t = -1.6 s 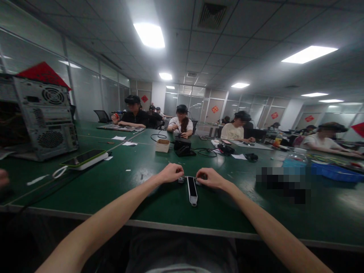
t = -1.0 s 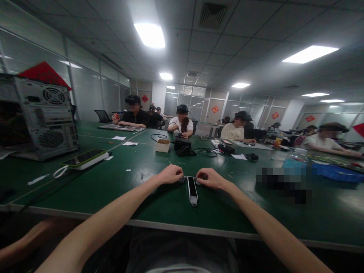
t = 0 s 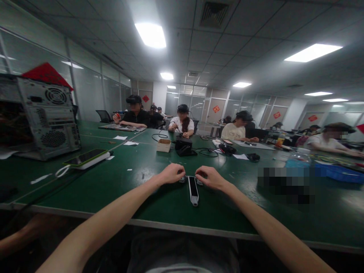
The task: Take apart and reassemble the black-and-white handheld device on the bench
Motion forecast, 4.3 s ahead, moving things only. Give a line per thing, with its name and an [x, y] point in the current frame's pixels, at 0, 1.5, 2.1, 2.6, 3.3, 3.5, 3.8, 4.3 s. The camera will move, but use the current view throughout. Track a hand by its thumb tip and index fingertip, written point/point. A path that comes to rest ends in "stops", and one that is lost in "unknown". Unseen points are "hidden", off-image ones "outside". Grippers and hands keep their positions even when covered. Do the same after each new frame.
black-and-white handheld device: [193, 190] hidden hidden hidden hidden hidden hidden [241, 170]
bunch of small grey parts: [200, 182] [232, 169] stops
right hand: [197, 176]/[196, 176] [235, 171]/[234, 168] [238, 171]/[234, 168] [238, 170]/[236, 165] [237, 168]/[236, 166] [235, 169]/[235, 166] [237, 170]/[236, 167] [237, 170]/[243, 167]

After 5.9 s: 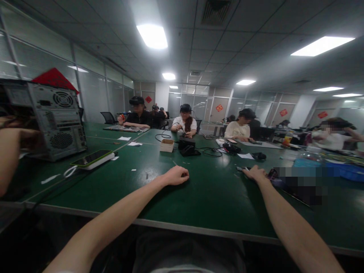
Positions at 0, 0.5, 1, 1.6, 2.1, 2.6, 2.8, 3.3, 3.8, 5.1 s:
right hand: [239, 168]/[256, 168] [240, 168]/[254, 169] [243, 170]/[253, 172] [243, 171]/[250, 171] [245, 169]/[251, 170] [246, 169]/[253, 170] [246, 170]/[252, 170] [248, 171]/[252, 165] [246, 170]/[250, 166] [248, 163]/[251, 173]

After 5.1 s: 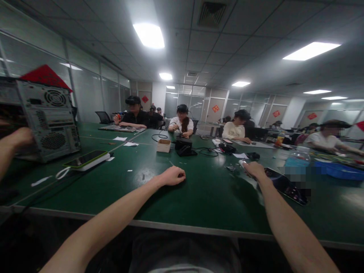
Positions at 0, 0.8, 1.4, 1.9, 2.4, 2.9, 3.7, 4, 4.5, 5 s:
black-and-white handheld device: [244, 165] [244, 165] [243, 165] [244, 169] [236, 162] [193, 174] [187, 187] stops
left hand: [185, 179]/[185, 179] [185, 179]/[185, 179] [184, 179]/[185, 179] [185, 179]/[185, 179] [185, 178]/[185, 178] [184, 170]/[184, 169] [183, 172]/[183, 175] [183, 173]/[184, 175] [185, 175]/[184, 177] [185, 176]/[186, 177]

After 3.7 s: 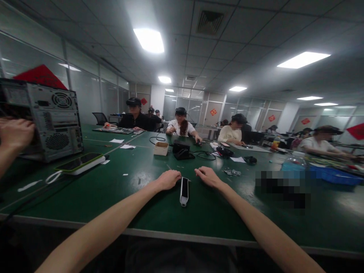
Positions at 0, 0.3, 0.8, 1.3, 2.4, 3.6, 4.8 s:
bunch of small grey parts: [232, 172] [232, 172] [232, 172] [229, 174] hidden [205, 171] [209, 174]
right hand: [196, 170]/[198, 177] [223, 169]/[228, 170] [237, 165]/[244, 168] [238, 166]/[241, 168] unknown

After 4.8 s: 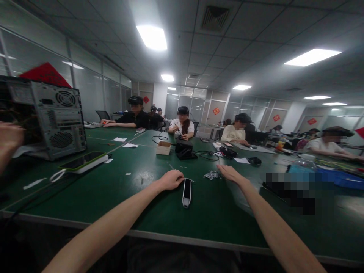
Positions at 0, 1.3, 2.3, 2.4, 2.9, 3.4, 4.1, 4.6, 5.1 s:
right hand: [217, 168]/[217, 168] [214, 172]/[217, 175] [194, 181]/[196, 183] [194, 182]/[196, 183] [194, 182]/[196, 183] [194, 181]/[193, 182] [195, 181]/[193, 182] [193, 180]/[191, 179] [227, 178]/[227, 178]

